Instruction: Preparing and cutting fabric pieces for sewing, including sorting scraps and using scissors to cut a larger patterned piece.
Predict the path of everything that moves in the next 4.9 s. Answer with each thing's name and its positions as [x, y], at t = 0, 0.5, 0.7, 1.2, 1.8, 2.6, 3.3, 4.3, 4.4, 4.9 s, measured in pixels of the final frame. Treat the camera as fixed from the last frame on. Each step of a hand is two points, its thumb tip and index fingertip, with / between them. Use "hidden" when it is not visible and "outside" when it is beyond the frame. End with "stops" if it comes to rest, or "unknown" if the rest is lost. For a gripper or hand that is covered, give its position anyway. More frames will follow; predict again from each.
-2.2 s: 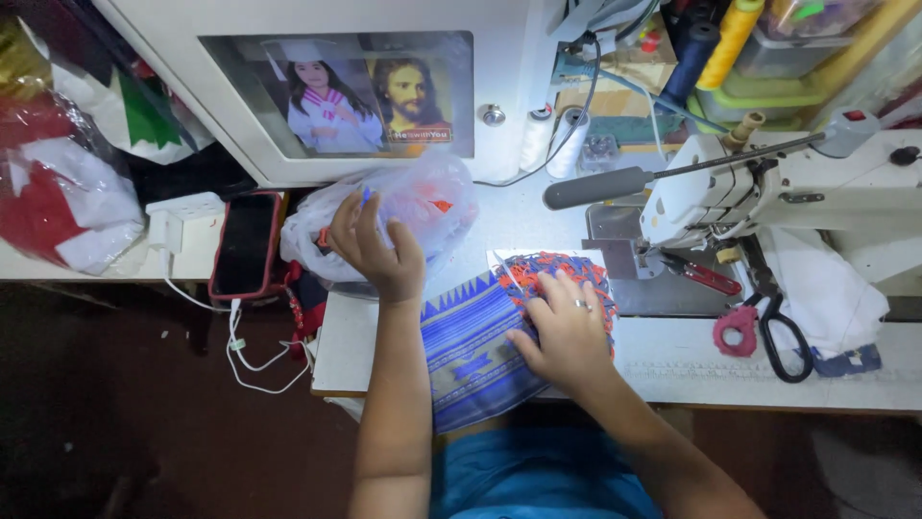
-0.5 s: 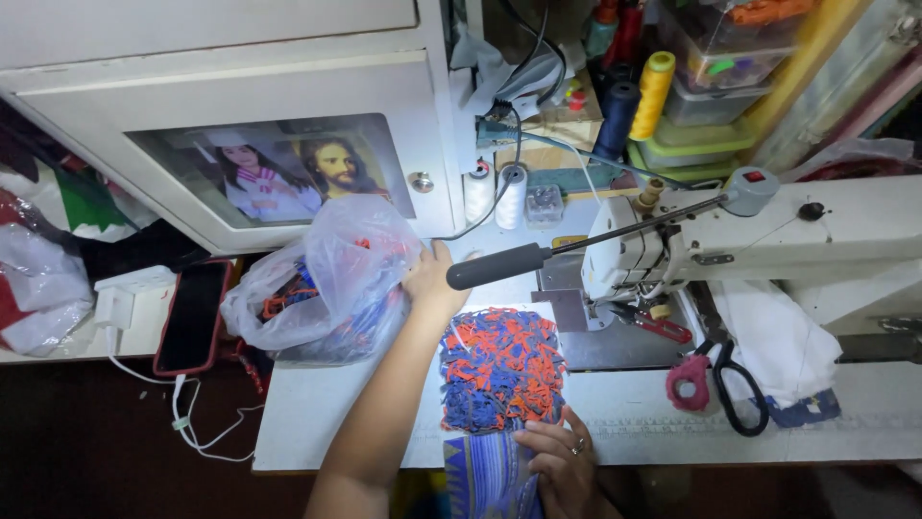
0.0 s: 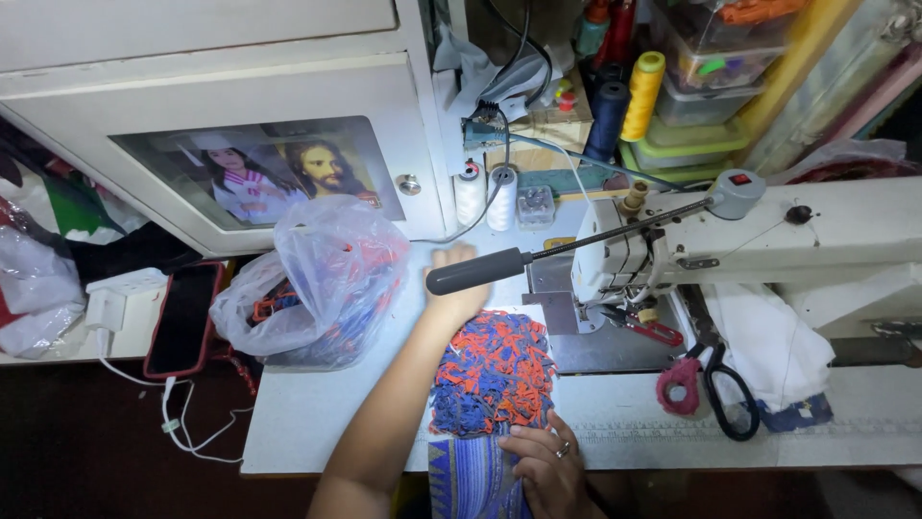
blue patterned fabric piece: [473, 479] [474, 475] [474, 476] [478, 487] [476, 491] [474, 491] outside [511, 378] [496, 364] [489, 370]
left hand: [474, 269]/[472, 259] [495, 254]/[500, 261] [486, 256]/[500, 241] [480, 299]/[492, 309] [422, 276]/[424, 272] [421, 276]/[426, 253] [473, 355]/[472, 366] [448, 366]/[441, 338] [431, 333]/[422, 305] [429, 336]/[422, 304]
right hand: [529, 476]/[521, 476] [530, 478]/[523, 479] [532, 474]/[523, 475] [534, 474]/[523, 476] [531, 475]/[523, 475] [527, 474]/[520, 474] [536, 482]/[522, 482] [545, 393]/[556, 360] [532, 389]/[554, 339] [542, 384]/[537, 355]

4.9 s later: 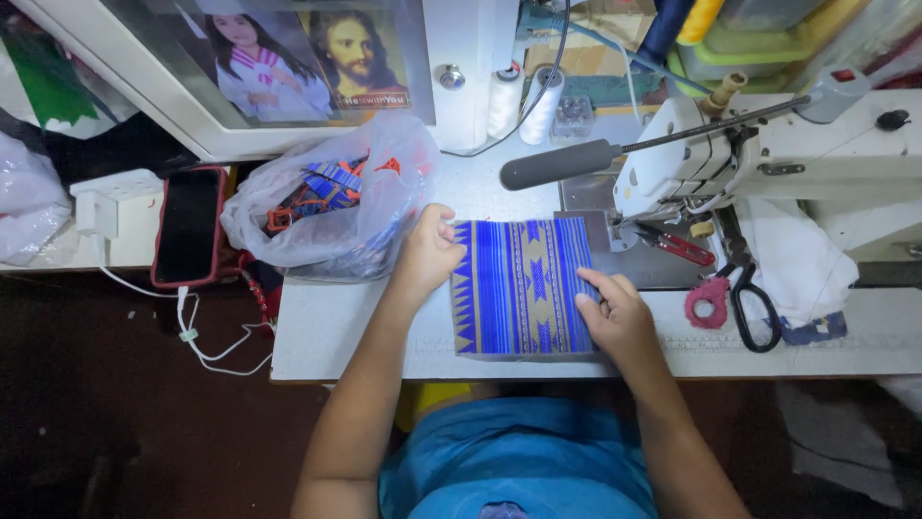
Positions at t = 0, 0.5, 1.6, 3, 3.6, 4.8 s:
blue patterned fabric piece: [523, 287] [518, 288] [525, 310] [532, 312] [542, 310] [566, 320]
left hand: [460, 252]/[452, 219] [514, 307]/[498, 265] [503, 243]/[498, 243] [463, 230]/[478, 215] [516, 292]/[512, 248] [568, 412]/[565, 388]
right hand: [577, 301]/[574, 272] [514, 291]/[500, 253] [516, 318]/[512, 276] [523, 322]/[518, 281] [528, 316]/[535, 279] [655, 335]/[643, 311]

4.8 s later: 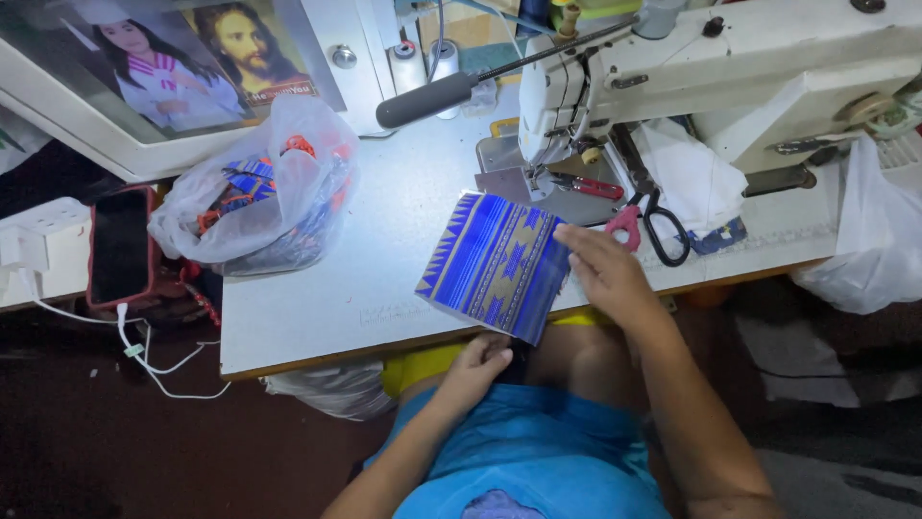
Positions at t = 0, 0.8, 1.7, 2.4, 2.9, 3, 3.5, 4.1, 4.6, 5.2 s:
blue patterned fabric piece: [497, 265] [493, 264] [516, 258] [523, 254] [538, 261] [539, 265] [535, 269] [536, 270] [531, 268] [525, 253]
left hand: [516, 352]/[513, 333] [496, 398]/[493, 392] [465, 399]/[460, 384] [553, 249]/[531, 204] [567, 245]/[553, 205] [539, 226]/[531, 197] [521, 214]/[523, 204] [515, 205]/[522, 200] [513, 199]/[519, 193] [533, 314]/[527, 328]
right hand: [574, 259]/[558, 238] [494, 299]/[490, 250] [480, 277]/[489, 230] [600, 206]/[591, 188] [574, 211]/[571, 191] [565, 217]/[565, 196] [561, 206]/[554, 190] [532, 226]/[528, 204] [531, 220]/[529, 195] [533, 209]/[532, 185]

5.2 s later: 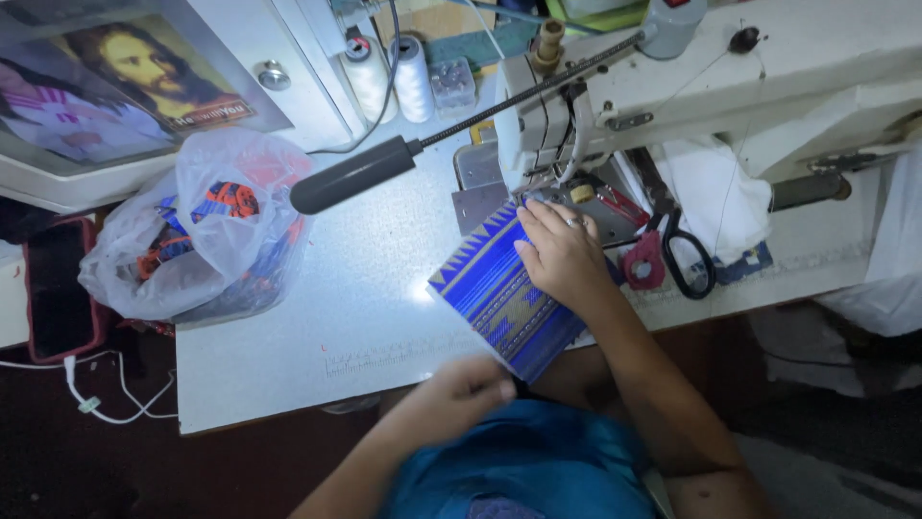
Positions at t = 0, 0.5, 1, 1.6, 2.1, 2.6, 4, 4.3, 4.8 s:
left hand: [514, 389]/[509, 398] [530, 368]/[541, 369] [530, 361]/[541, 370] [529, 359]/[540, 374] [529, 359]/[541, 367] [535, 361]/[547, 367] [523, 365]/[510, 280] [530, 365]/[517, 281] [532, 366]/[517, 283]
right hand: [520, 242]/[520, 210] [546, 275]/[541, 236] [567, 274]/[563, 250] [575, 343]/[564, 331] [538, 307]/[542, 301] [507, 301]/[512, 258] [530, 252]/[530, 218] stops

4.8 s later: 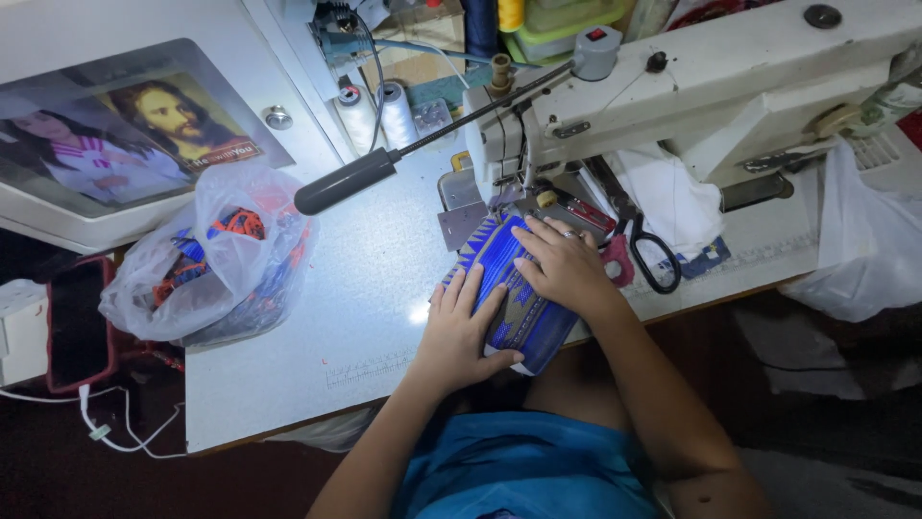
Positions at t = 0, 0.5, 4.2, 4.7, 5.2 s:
left hand: [524, 361]/[504, 285] [524, 357]/[503, 284] [547, 373]/[558, 323] [549, 369]/[560, 320] [543, 366]/[555, 318]
right hand: [519, 259]/[515, 232] [564, 389]/[558, 380] unknown

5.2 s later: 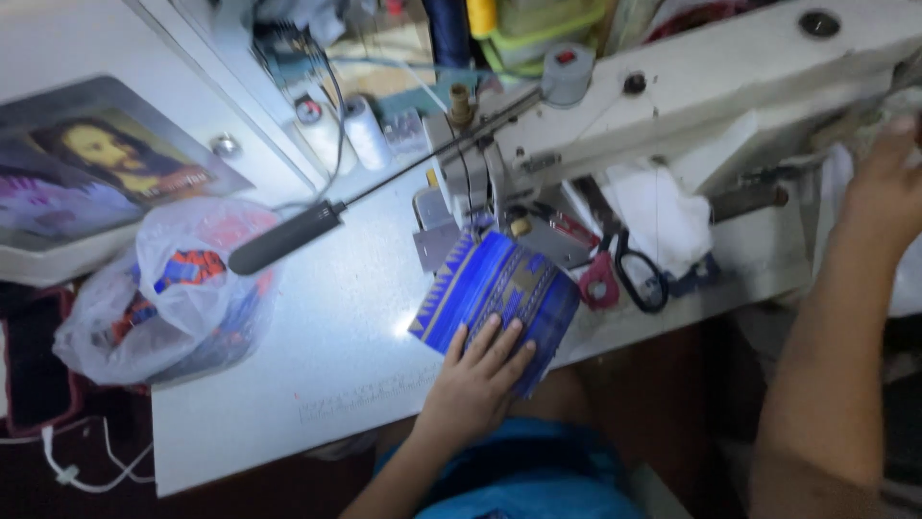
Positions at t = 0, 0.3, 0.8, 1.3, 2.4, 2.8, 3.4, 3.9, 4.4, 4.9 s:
blue patterned fabric piece: [494, 307] [495, 311] [496, 318] [494, 316] [493, 312] [495, 305] [494, 298] [492, 295] [488, 271] [497, 270]
left hand: [523, 395]/[534, 346] [523, 389]/[535, 350] [518, 357]/[534, 323] [528, 346]/[542, 312] [513, 343]/[517, 298] [511, 331]/[518, 286] [508, 325]/[505, 278] [504, 319]/[504, 273] [501, 303]/[491, 255] [497, 304]/[468, 234]
right hand: [864, 162]/[912, 128] [529, 406]/[522, 383] [522, 407]/[522, 403] [520, 402]/[516, 399] [523, 396]/[516, 392] [522, 388]/[516, 378] [523, 380]/[519, 374] [521, 374]/[517, 367] [514, 344]/[514, 343] [513, 342]/[515, 343]

